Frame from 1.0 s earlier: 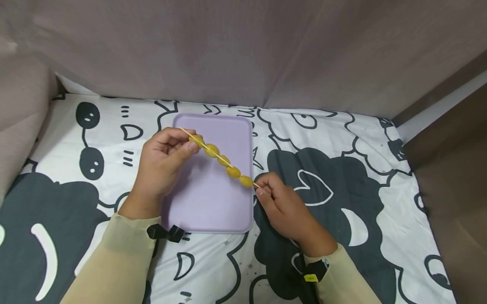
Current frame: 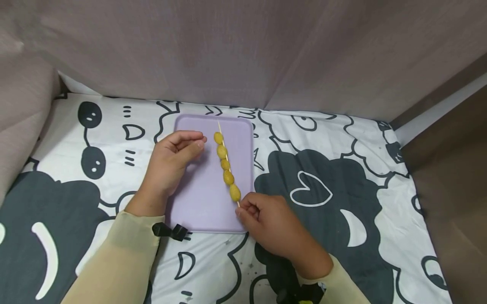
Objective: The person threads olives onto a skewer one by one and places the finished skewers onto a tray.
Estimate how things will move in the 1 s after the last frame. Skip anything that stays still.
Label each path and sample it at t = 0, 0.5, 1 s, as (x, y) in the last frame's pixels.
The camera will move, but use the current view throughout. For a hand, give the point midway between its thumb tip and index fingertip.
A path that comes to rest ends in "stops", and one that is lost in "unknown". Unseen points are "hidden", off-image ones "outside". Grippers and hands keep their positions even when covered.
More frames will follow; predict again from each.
wooden skewer with olives: (226, 165) (241, 164) (242, 158)
yellow-green olive: (218, 138) (238, 142) (241, 135)
right hand: (247, 213) (257, 205) (254, 200)

